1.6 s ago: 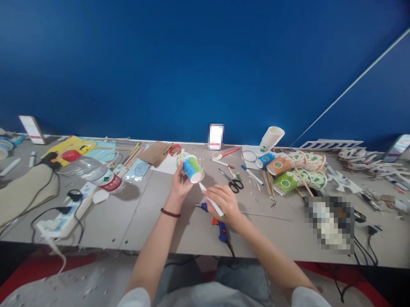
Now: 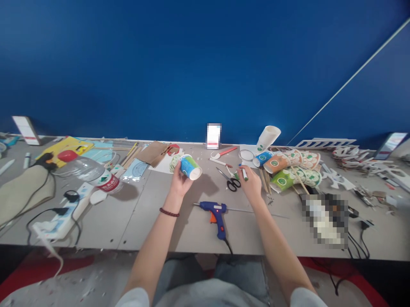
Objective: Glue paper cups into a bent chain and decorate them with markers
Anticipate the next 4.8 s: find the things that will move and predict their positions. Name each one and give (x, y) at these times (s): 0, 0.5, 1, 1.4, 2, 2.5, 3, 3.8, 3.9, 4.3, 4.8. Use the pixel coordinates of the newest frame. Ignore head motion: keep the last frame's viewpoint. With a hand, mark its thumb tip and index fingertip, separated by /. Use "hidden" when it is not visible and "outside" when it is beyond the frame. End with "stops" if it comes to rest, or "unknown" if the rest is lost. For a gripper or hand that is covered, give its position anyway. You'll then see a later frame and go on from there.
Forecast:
paper cup chain with blue and green end: (186, 165) (188, 166) (190, 167) (192, 169) (167, 163) (149, 166) (146, 165) (154, 165) (165, 167) (187, 171) (188, 172)
white marker with green end: (245, 174) (239, 174) (239, 174) (231, 176) (220, 179) (186, 191) (174, 212) (216, 176) (224, 168) (222, 166) (219, 164)
green marker cap: hidden hidden hidden hidden (169, 226) (169, 226) (169, 226) (202, 174) (208, 167) stops
left hand: (180, 161)/(186, 157) (182, 161)/(191, 159) (184, 161)/(195, 161) (187, 162)/(196, 162) (156, 162)/(172, 156) (134, 167)/(152, 157) (131, 168)/(148, 158) (139, 168)/(158, 155) (149, 169)/(171, 158) (174, 178)/(197, 165) (177, 176)/(198, 167)
right hand: (240, 171)/(239, 169) (240, 177)/(237, 169) (234, 176)/(233, 167) (228, 180)/(224, 173) (219, 183)/(213, 176) (186, 202)/(180, 193) (172, 228)/(170, 214) (207, 178)/(208, 171) (212, 171)/(216, 162) (211, 169)/(213, 160) (206, 169)/(212, 158)

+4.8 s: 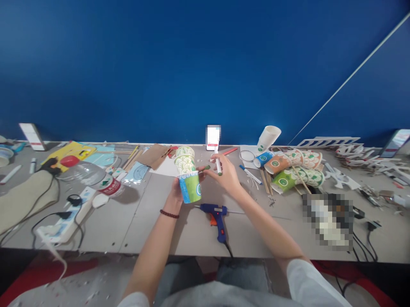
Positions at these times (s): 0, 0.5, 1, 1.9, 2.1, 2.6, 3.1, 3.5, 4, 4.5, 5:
paper cup chain with blue and green end: (187, 174) (185, 171) (187, 171) (187, 170) (188, 170) (183, 166) (181, 165) (180, 165) (182, 165) (185, 166) (186, 167)
white marker with green end: (218, 165) (228, 160) (223, 162) (219, 168) (218, 167) (220, 170) (223, 171) (224, 171) (232, 162) (239, 169) (239, 171)
green marker cap: (206, 168) (202, 166) (202, 166) (202, 171) (203, 171) hidden hidden hidden (230, 173) (243, 180) (243, 181)
left hand: (176, 178)/(198, 169) (176, 174)/(193, 166) (179, 173)/(195, 165) (180, 172)/(198, 166) (180, 172)/(199, 168) (178, 166)/(190, 161) (174, 165)/(187, 160) (174, 165)/(185, 160) (177, 164)/(181, 161) (178, 163)/(187, 160) (179, 164)/(188, 160)
right hand: (205, 171)/(211, 160) (227, 151)/(219, 160) (219, 158)/(214, 163) (210, 167)/(210, 169) (208, 171)/(207, 170) (215, 177)/(216, 178) (216, 181)/(220, 182) (216, 181)/(220, 182) (227, 169)/(230, 171) (239, 179)/(240, 173) (241, 164)/(247, 171)

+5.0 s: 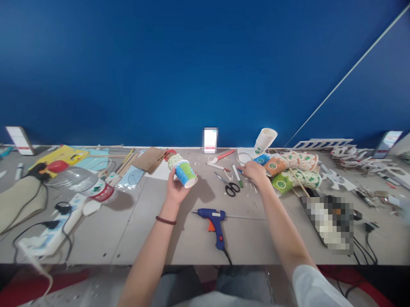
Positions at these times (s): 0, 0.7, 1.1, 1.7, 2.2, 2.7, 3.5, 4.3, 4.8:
paper cup chain with blue and green end: (183, 171) (183, 169) (186, 169) (191, 170) (188, 170) (191, 171) (186, 170) stops
white marker with blue end: hidden (245, 167) (224, 166) (211, 174) (212, 175) (214, 174) (216, 172) (222, 160) (232, 164)
blue marker cap: hidden (242, 165) (219, 163) (205, 171) (204, 172) hidden hidden hidden hidden
left hand: (176, 167)/(185, 164) (178, 167)/(185, 164) (183, 169)/(191, 166) (189, 171)/(196, 168) (185, 170)/(192, 166) (190, 173)/(197, 169) (189, 171)/(190, 168) (184, 168)/(192, 169) (177, 167)/(189, 166)
right hand: (238, 166)/(245, 174) (244, 169)/(246, 166) (223, 166)/(219, 165) (207, 177)/(203, 173) (207, 174)/(204, 170) (207, 178)/(204, 174) (216, 174)/(213, 170) (219, 162)/(223, 163) (223, 163)/(223, 155)

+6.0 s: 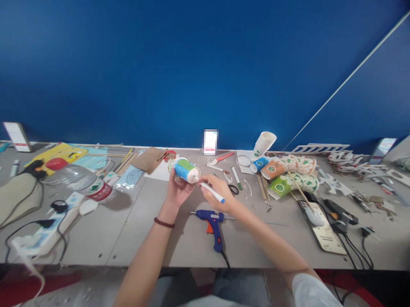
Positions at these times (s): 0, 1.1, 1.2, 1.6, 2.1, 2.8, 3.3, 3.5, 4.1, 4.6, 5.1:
paper cup chain with blue and green end: (184, 170) (171, 169) (168, 169) (169, 169) (169, 170) (162, 169) (166, 168) (176, 168) (186, 172) (189, 174) (182, 171)
white marker with blue end: (211, 190) (203, 185) (200, 189) (201, 188) (201, 194) (200, 185) (198, 179) (198, 177) (215, 180) (215, 183) (223, 173)
blue marker cap: hidden (196, 181) (194, 181) (193, 179) (192, 177) hidden hidden hidden (206, 177) (204, 177) (201, 176)
left hand: (176, 168)/(189, 166) (163, 168)/(176, 165) (161, 169)/(174, 165) (162, 168)/(176, 165) (162, 169)/(175, 165) (154, 168)/(168, 164) (162, 167)/(171, 163) (168, 167)/(179, 163) (181, 173)/(195, 169) (182, 175)/(198, 174) (172, 171)/(187, 167)
right hand: (204, 189)/(198, 183) (202, 190)/(196, 178) (201, 192)/(194, 182) (209, 191)/(197, 183) (207, 196)/(195, 185) (188, 178)/(180, 170) unknown

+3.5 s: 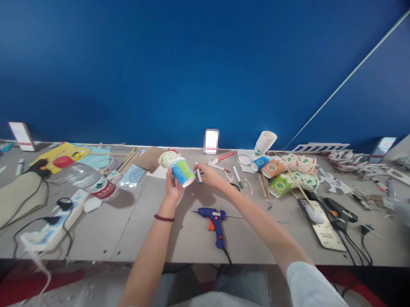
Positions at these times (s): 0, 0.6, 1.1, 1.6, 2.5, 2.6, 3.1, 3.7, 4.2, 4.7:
paper cup chain with blue and green end: (177, 166) (188, 170) (191, 172) (184, 169) (183, 171) (183, 171) (186, 171) (189, 167) stops
white marker with blue end: (199, 176) (216, 178) (216, 181) (224, 172) (221, 175) stops
left hand: (170, 165)/(180, 162) (183, 171)/(196, 167) (184, 173)/(199, 172) (174, 169)/(188, 166) (172, 168)/(189, 167) (172, 168)/(190, 167) (176, 169)/(193, 167) (197, 173)/(193, 170) (199, 176)/(192, 172) (191, 170)/(191, 168)
right hand: (201, 177)/(194, 171) (211, 178)/(209, 173) (208, 180)/(209, 176) (216, 170)/(217, 165) (214, 174)/(209, 171) (214, 174)/(208, 171) (211, 174)/(205, 174) (213, 181)/(218, 189) stops

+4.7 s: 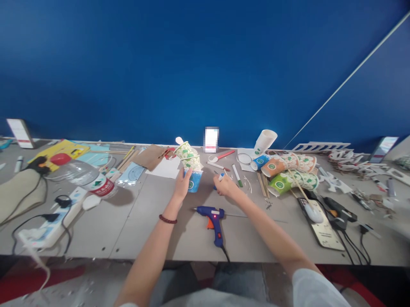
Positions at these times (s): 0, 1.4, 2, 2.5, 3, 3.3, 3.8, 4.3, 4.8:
white marker with blue end: (222, 176) (243, 167) (243, 169) (247, 174) stops
paper cup chain with orange end: (289, 164) (289, 164) (289, 164) (289, 164) (290, 162) (303, 158) (304, 160) (293, 164) (293, 164)
wooden stick: (300, 188) (300, 188) (300, 188) hidden hidden hidden (351, 195) (324, 176) (294, 154)
right hand: (214, 179)/(216, 186) (246, 172)/(243, 169) (244, 173)/(244, 169) (280, 169)/(280, 168) (288, 171)/(288, 172) (303, 168)/(302, 167) (305, 166)/(312, 173) unknown

